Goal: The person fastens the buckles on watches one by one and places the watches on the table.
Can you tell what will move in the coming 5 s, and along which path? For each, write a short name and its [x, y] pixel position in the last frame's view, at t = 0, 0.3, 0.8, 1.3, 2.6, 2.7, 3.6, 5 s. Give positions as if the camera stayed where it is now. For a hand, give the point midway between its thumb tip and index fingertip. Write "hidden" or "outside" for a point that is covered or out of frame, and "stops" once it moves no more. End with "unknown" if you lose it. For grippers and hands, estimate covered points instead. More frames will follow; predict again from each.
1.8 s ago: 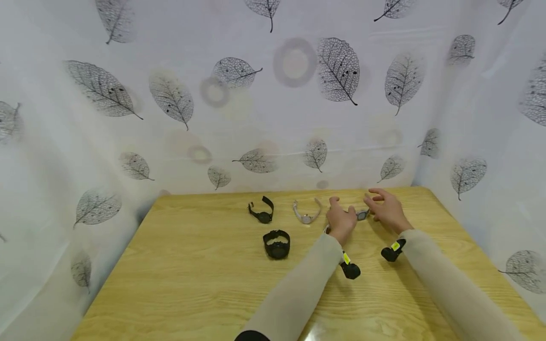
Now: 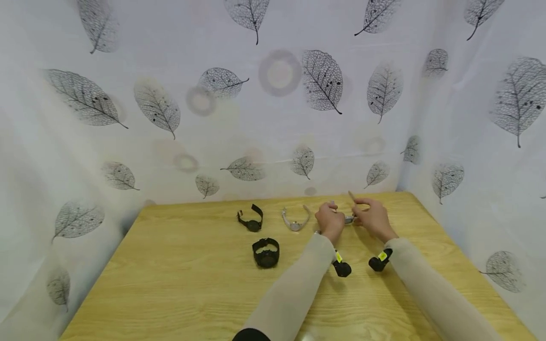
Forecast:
grey watch with square face: [349, 220] [349, 215] [351, 213] [351, 215] [338, 220] [336, 220] [332, 223] [330, 223]
left hand: [339, 212] [340, 206] [343, 198] [342, 198] [331, 195] [330, 195] [326, 194] [328, 203]
right hand: [354, 204] [355, 198] [361, 193] [360, 191] [348, 200] [347, 201] [343, 205] [343, 208]

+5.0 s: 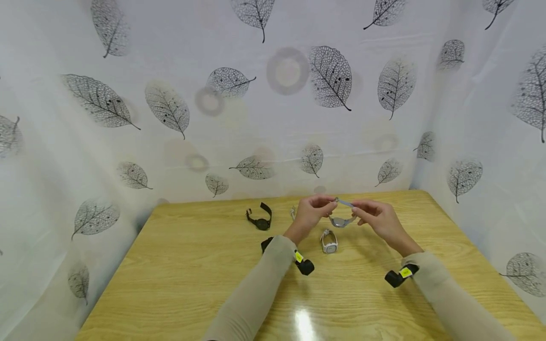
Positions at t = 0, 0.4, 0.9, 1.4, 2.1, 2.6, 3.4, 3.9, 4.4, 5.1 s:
left hand: [337, 202] [340, 206] [339, 208] [339, 207] [340, 213] [338, 209] [336, 207] [335, 206] [337, 214] [335, 207]
right hand: [352, 207] [349, 208] [347, 211] [346, 212] [344, 212] [343, 211] [340, 217] stops

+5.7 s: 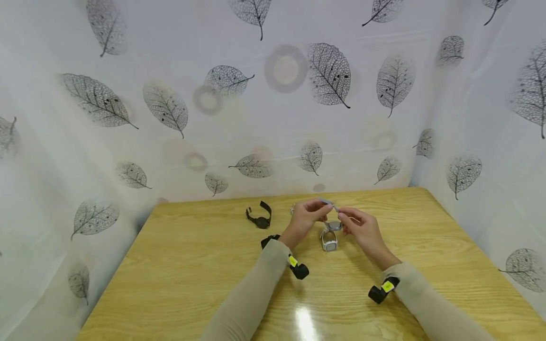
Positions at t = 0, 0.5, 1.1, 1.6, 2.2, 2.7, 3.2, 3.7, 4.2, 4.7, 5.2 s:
right hand: [340, 214] [335, 215] [338, 211] [340, 195] [330, 201] [336, 198] [341, 201] [343, 199] [343, 199] [340, 201] [337, 203]

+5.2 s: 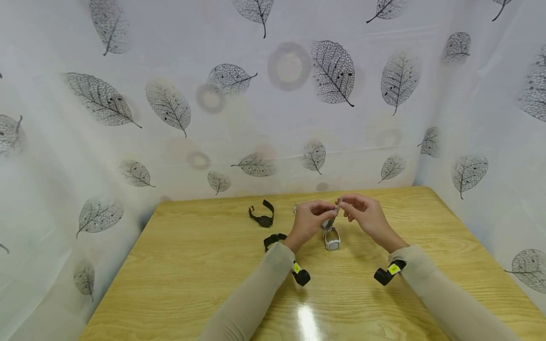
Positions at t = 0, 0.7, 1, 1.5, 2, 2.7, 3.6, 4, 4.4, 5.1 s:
left hand: [337, 211] [331, 208] [329, 210] [328, 211] [331, 212] [330, 211] [329, 209] [329, 211] [325, 204] [325, 200]

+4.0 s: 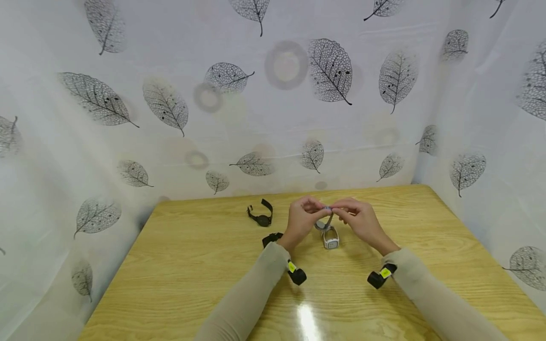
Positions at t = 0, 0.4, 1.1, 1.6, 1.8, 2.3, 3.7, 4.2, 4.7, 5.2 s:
grey watch with square face: [322, 224] [322, 221] [330, 219] [334, 222] [339, 220] [347, 219] stops
left hand: [327, 210] [323, 203] [323, 199] [327, 201] [331, 201] [341, 208] stops
right hand: [332, 209] [335, 203] [337, 206] [340, 208] [344, 204] [352, 203] stops

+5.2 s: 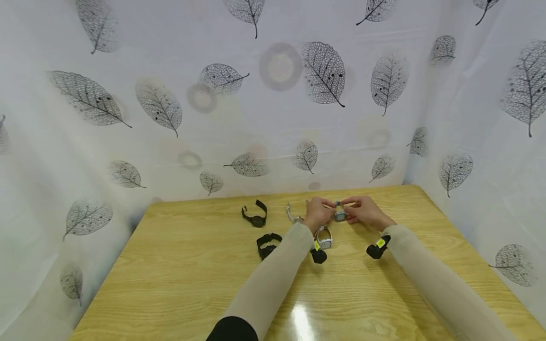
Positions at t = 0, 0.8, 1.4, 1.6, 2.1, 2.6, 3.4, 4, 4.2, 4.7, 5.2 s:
left hand: [336, 210] [323, 198] [304, 195] [298, 194] [290, 198] [290, 204] [292, 211] [291, 211] [291, 212] [291, 211] [293, 201]
right hand: [343, 206] [341, 197] [327, 196] [321, 196] [314, 199] [310, 206] [307, 212] [307, 212] [307, 211] [306, 207] [306, 193]

